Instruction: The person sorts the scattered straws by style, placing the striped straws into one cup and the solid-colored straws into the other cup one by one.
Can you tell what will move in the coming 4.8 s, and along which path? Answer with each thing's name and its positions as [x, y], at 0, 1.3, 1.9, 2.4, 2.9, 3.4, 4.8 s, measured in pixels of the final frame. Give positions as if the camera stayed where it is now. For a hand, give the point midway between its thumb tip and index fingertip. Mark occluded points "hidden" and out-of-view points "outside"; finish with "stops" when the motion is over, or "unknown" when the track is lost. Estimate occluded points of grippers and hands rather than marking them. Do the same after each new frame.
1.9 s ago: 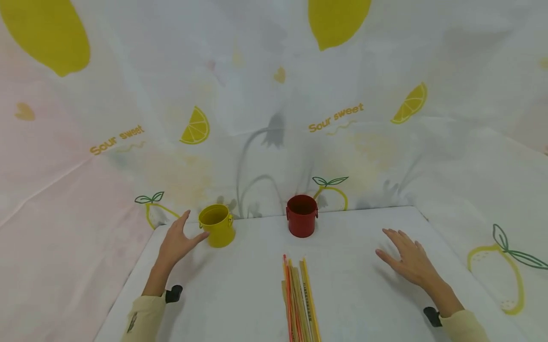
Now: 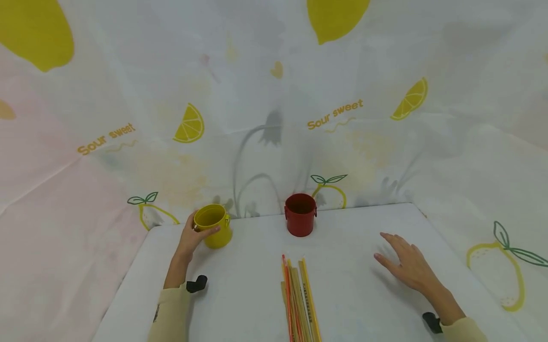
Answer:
brown paper-wrapped straw: [307, 303] [307, 303] [307, 303] [307, 303] [307, 303] [307, 306] [317, 259]
right hand: [375, 246] [353, 245] [321, 262] [305, 282] [303, 297] [301, 298] [308, 253]

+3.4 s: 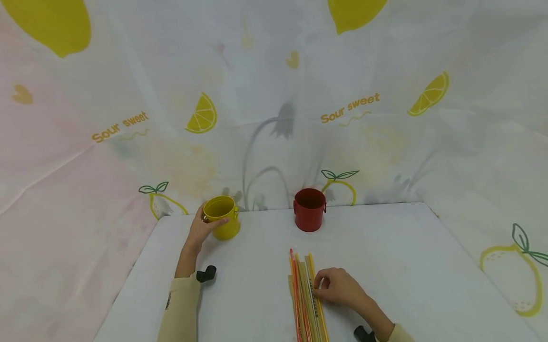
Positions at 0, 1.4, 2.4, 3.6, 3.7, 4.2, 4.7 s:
brown paper-wrapped straw: [315, 301] [327, 255] [285, 180] [251, 162] [248, 161] [236, 172] [235, 190]
right hand: [309, 293] [318, 248] [280, 180] [246, 164] [243, 163] [230, 174] [230, 194]

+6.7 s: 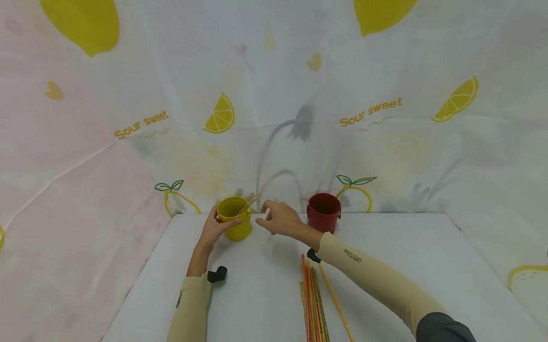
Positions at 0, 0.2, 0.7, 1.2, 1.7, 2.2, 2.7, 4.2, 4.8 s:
brown paper-wrapped straws: [320, 309] [320, 309] [320, 309] [320, 309] [320, 309] [320, 309] [320, 307] [322, 307] [323, 298]
right hand: [254, 219] [257, 226] [274, 239] [294, 250] [306, 266] [312, 288] [311, 295] [313, 296] [313, 280]

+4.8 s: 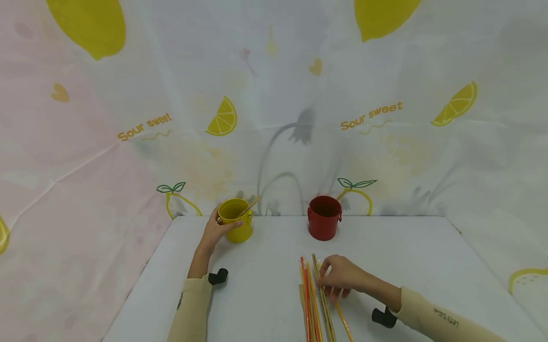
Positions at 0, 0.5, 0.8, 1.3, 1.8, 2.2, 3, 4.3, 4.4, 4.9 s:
brown paper-wrapped straws: [324, 300] [320, 284] [317, 271] [308, 245] [295, 225] [284, 210] [263, 193] [256, 189] [255, 189] [253, 193]
right hand: [314, 283] [313, 257] [312, 246] [306, 225] [295, 207] [284, 196] [267, 182] [256, 180] [256, 180] [254, 186]

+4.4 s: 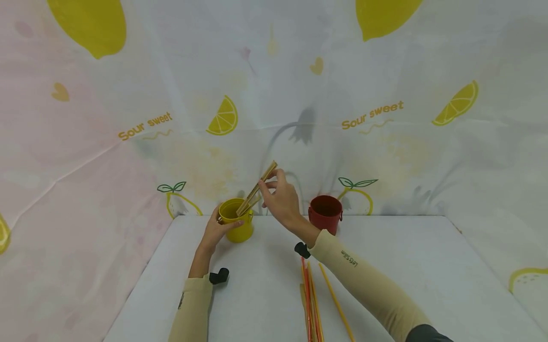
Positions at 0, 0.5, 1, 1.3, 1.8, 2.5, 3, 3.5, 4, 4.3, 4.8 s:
brown paper-wrapped straws: [256, 189] [254, 193] [250, 204] stops
right hand: [257, 180] [255, 185] [251, 195] [249, 201] [246, 206] [245, 207] [247, 207] [254, 211] [257, 217] [260, 224] [269, 240]

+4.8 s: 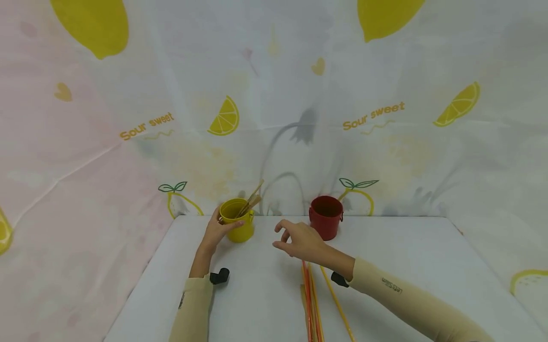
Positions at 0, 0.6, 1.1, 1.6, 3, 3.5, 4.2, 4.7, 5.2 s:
brown paper-wrapped straw: hidden [312, 312] [312, 312] [312, 312] [311, 313] [310, 305] [308, 292] [305, 274] [291, 239]
right hand: [270, 240] [283, 260] [294, 271] [297, 280] [300, 280] [300, 279] [299, 263] [296, 237] [292, 211]

